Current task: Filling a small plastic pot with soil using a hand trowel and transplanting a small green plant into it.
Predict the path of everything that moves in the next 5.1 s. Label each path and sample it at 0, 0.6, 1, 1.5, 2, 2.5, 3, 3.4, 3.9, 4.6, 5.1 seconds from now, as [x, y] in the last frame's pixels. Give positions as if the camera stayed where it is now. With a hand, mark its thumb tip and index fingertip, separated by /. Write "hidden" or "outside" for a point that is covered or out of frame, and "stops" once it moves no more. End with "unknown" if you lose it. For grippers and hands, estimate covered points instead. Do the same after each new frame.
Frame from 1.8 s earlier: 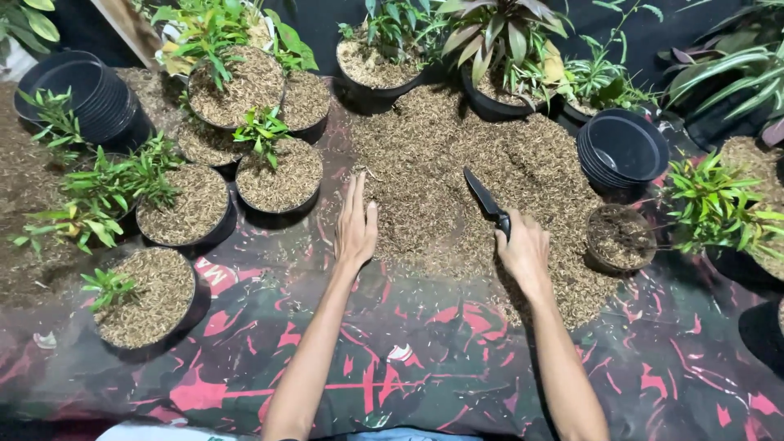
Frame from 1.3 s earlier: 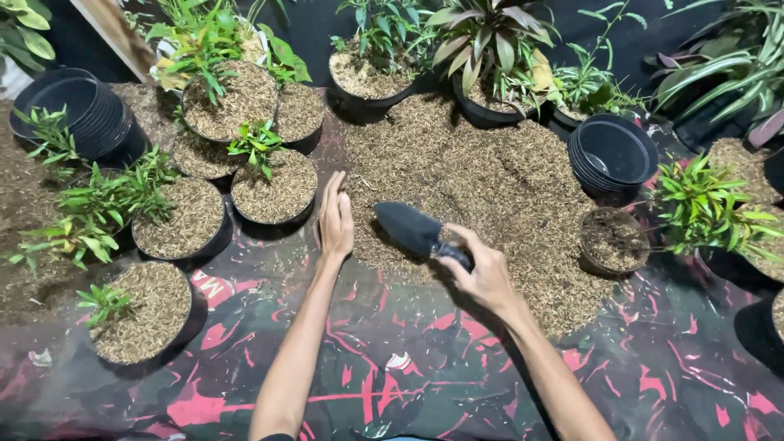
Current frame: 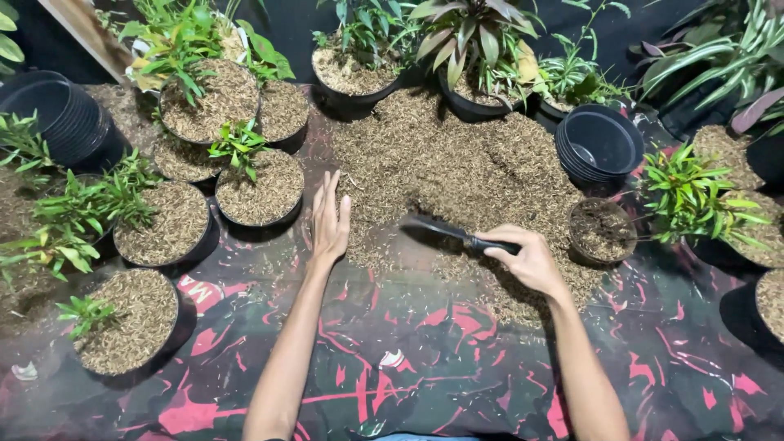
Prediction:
black hand trowel: [461, 236] [463, 227] [392, 251] [447, 208] [368, 239] [384, 216] [466, 189] [477, 262] [483, 187] [528, 249] [554, 282]
left hand: [345, 198]/[338, 172] [342, 196]/[337, 171] [302, 192]/[318, 170] [312, 189]/[323, 171] [302, 197]/[318, 173] [348, 199]/[331, 172] [362, 202]/[340, 176] stops
right hand: [485, 252]/[476, 239] [489, 241]/[482, 227] [419, 260]/[410, 251] [465, 231]/[459, 214] [391, 257]/[382, 248] [401, 241]/[394, 217] [484, 215]/[476, 194] [512, 260]/[497, 252] [512, 206]/[503, 188] [560, 257]/[546, 243] [589, 280]/[568, 266]

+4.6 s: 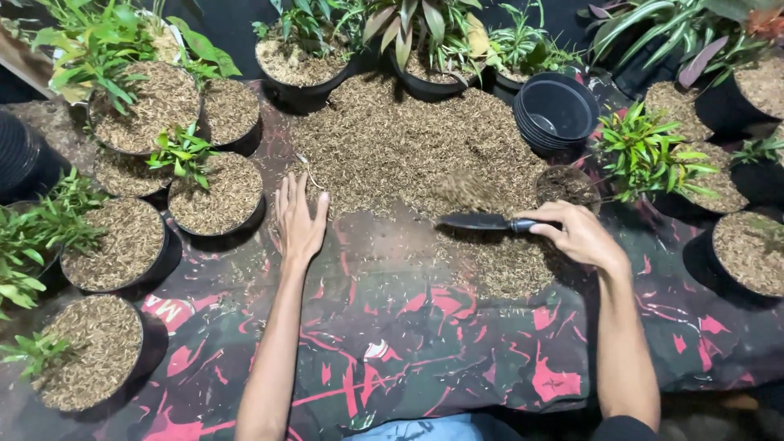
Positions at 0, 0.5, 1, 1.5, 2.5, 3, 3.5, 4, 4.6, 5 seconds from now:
black hand trowel: [497, 224] [530, 254] [542, 255] [483, 203] [425, 188] [440, 207] [408, 184] [462, 227] [489, 161] [489, 161]
left hand: [323, 193]/[303, 171] [324, 193]/[305, 172] [326, 197]/[309, 175] [325, 195]/[308, 175] [324, 195]/[306, 174] [323, 195]/[306, 173] [323, 194]/[305, 173] [324, 194]/[307, 173] [327, 195]/[311, 172] [338, 201]/[320, 173]
right hand: [529, 227]/[515, 215] [559, 247]/[538, 236] [561, 251]/[546, 239] [504, 199]/[493, 187] [458, 189]/[446, 177] [475, 206]/[460, 194] [443, 195]/[434, 182] [494, 217]/[478, 210] [546, 132]/[542, 126] [546, 133]/[545, 133]

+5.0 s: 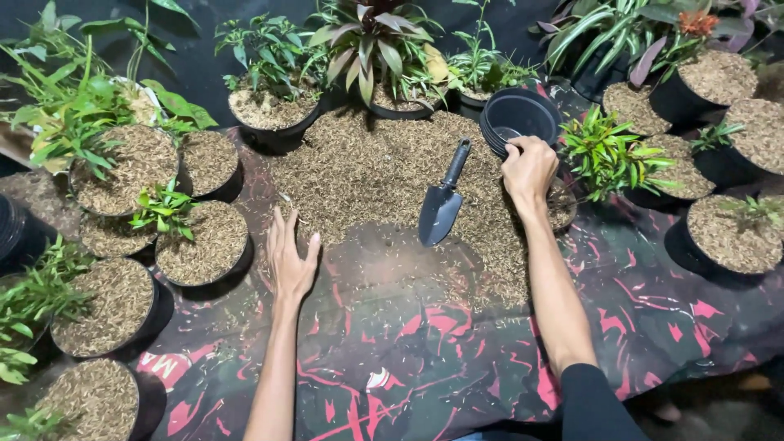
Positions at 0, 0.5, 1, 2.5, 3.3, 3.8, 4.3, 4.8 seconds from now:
black hand trowel: [445, 195] [445, 195] [445, 195] [436, 202] [410, 275] [397, 226] [395, 220] [395, 193]
small black plastic pot: [522, 119] [524, 106] [395, 188] [363, 231] [324, 212] [347, 234] [369, 254] [374, 236]
left hand: [318, 237]/[297, 211] [329, 245]/[308, 214] [325, 245]/[306, 214] [382, 273]/[326, 188] [349, 256]/[273, 183] [360, 281]/[313, 194] [380, 300]/[348, 210] [389, 279]/[342, 194]
right hand: [510, 147]/[509, 146] [510, 142]/[519, 141] [427, 220]/[431, 215] [461, 192]/[451, 182] [436, 273]/[434, 264] [425, 226]/[420, 220] [415, 217]/[412, 210] [430, 189]/[430, 180]

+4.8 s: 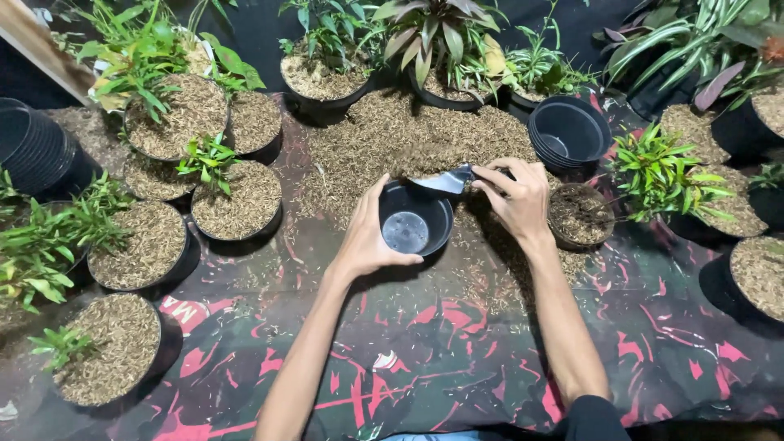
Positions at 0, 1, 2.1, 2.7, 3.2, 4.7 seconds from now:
black hand trowel: [453, 178] [436, 193] [428, 195] [502, 143] [477, 143] [414, 114]
left hand: [420, 265]/[387, 174] [421, 252]/[391, 171] stops
right hand: [474, 182]/[476, 173] [433, 184]/[442, 171] [432, 187]/[439, 176] [513, 147]/[522, 147] [486, 160]/[487, 155] [418, 126]/[411, 122]

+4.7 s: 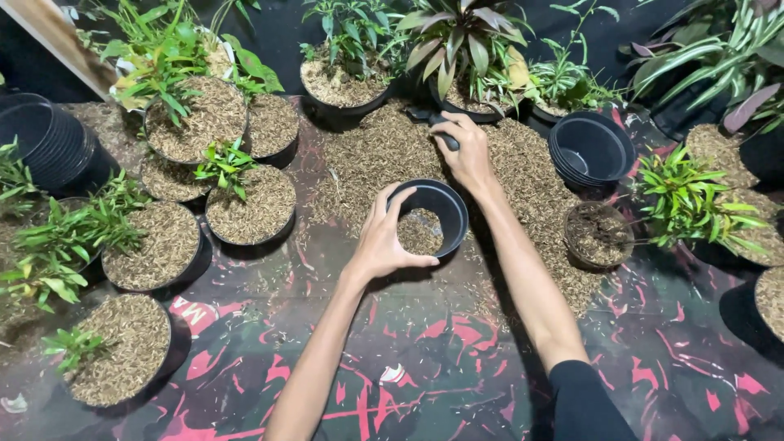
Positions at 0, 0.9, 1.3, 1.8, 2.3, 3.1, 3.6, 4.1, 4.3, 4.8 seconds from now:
black hand trowel: [435, 125] [428, 120] [416, 114] [445, 137] [551, 174] [501, 176] [506, 173] [509, 183] [478, 196] [473, 207]
right hand: [438, 137]/[431, 133] [429, 133]/[423, 127] [406, 126]/[400, 113] [454, 164]/[447, 156] [575, 175]/[585, 172] [520, 187]/[518, 177] [527, 186]/[524, 174] [531, 198]/[529, 185] [509, 209]/[512, 185] [483, 201]/[489, 191]

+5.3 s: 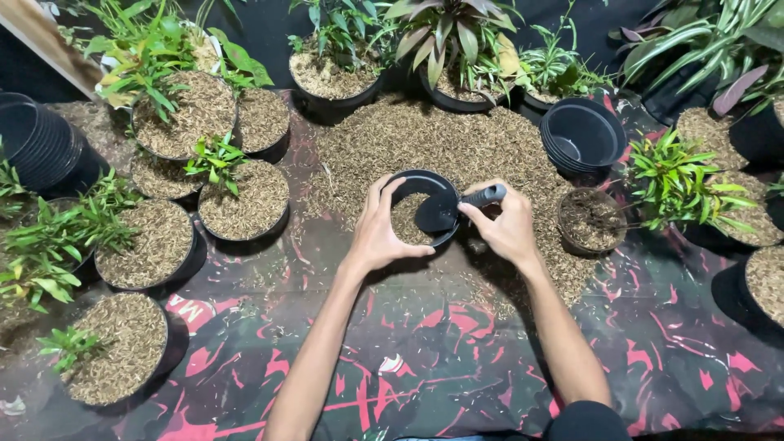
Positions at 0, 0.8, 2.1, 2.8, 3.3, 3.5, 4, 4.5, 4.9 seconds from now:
black hand trowel: [453, 206] [465, 152] [480, 167] [490, 161] [457, 195] [471, 186] [469, 188] [455, 201] [455, 201]
right hand: [463, 206]/[468, 194] [480, 156]/[490, 146] [497, 178]/[502, 166] [508, 174]/[515, 158] [467, 186]/[471, 167] [489, 171]/[494, 162] [489, 171]/[494, 165] [467, 186]/[472, 176] [468, 185]/[470, 177]

